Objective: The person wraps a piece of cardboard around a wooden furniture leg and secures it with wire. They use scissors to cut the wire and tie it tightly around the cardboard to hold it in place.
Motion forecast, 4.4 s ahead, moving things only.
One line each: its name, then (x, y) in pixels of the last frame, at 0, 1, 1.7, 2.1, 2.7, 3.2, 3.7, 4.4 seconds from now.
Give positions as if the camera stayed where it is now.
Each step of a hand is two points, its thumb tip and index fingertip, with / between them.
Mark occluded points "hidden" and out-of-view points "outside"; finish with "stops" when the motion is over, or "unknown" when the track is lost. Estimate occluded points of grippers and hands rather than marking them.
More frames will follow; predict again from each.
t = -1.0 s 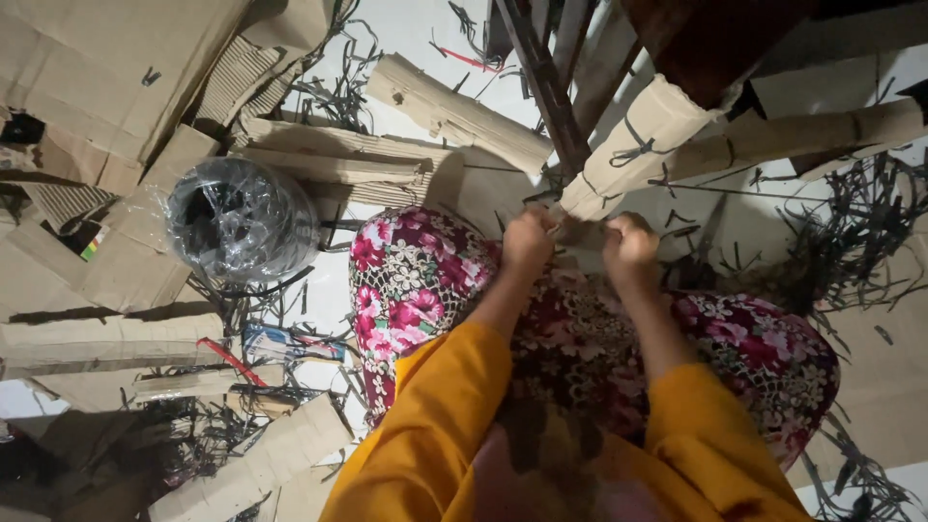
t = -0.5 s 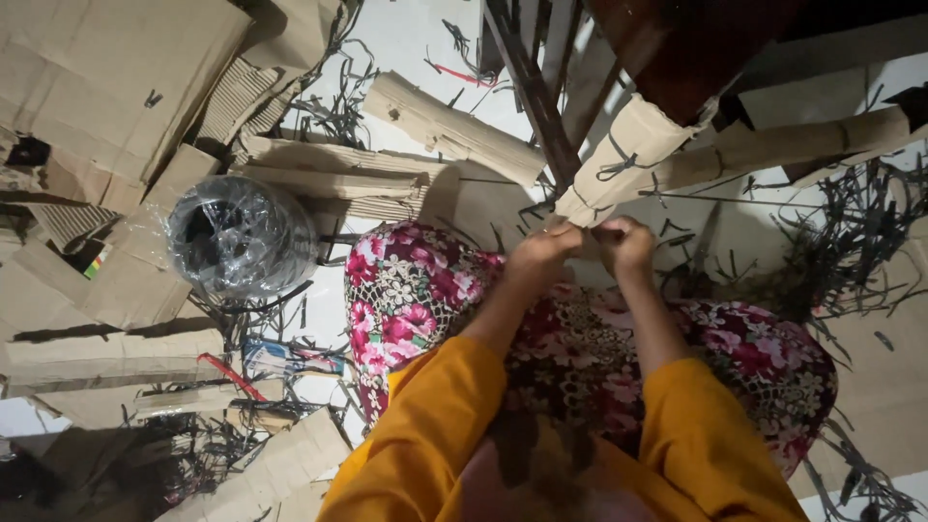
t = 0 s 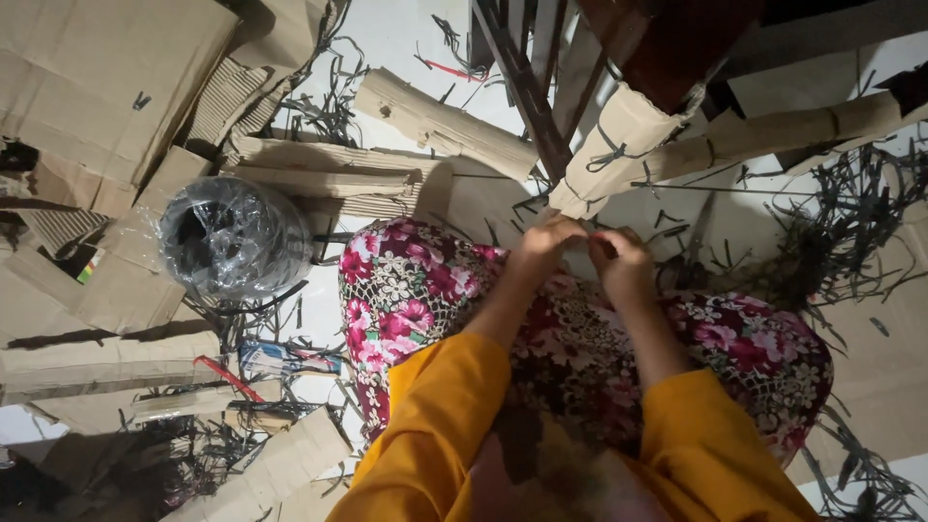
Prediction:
metal scissors: (692, 246) (692, 246) (692, 246) (692, 246) (692, 246) (692, 246) (678, 251) (641, 289)
black tying wire: (583, 228) (573, 227) (568, 223) (567, 226) (573, 225) (552, 233) stops
left hand: (585, 229)/(575, 227) (561, 227)/(564, 234) (567, 234)/(558, 218) (568, 239)/(550, 218) (539, 232)/(544, 226) (572, 249)/(567, 249) (558, 257)/(560, 255) (553, 250)/(554, 250)
right hand: (594, 235)/(600, 231) (582, 239)/(578, 239) (579, 239)/(572, 230) (572, 237)/(570, 238) (599, 218)/(611, 227) (641, 264)/(644, 255) (678, 270)/(675, 286) (655, 305)/(667, 289)

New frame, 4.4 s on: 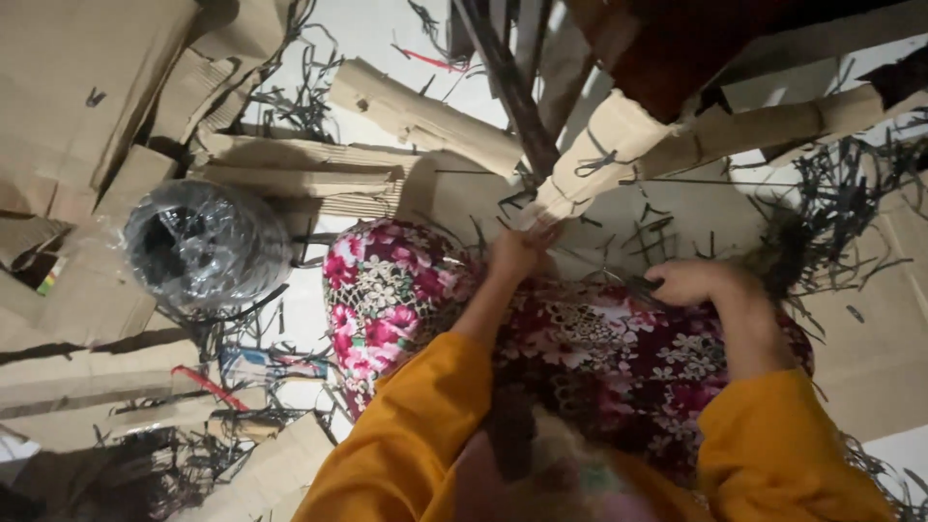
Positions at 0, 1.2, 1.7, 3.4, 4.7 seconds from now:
dark wooden furniture piece: (660, 58) (660, 58) (700, 0) outside (515, 5)
metal scissors: (626, 281) (602, 260) hidden hidden hidden
left hand: (538, 244)/(539, 244) (547, 219)/(534, 204) (603, 215)/(587, 220) (546, 37)/(536, 17) (508, 145)/(504, 119)
right hand: (640, 298)/(652, 280) (615, 258)/(618, 252) (568, 223)/(615, 206) (727, 262)/(743, 278) (621, 193)/(625, 199)

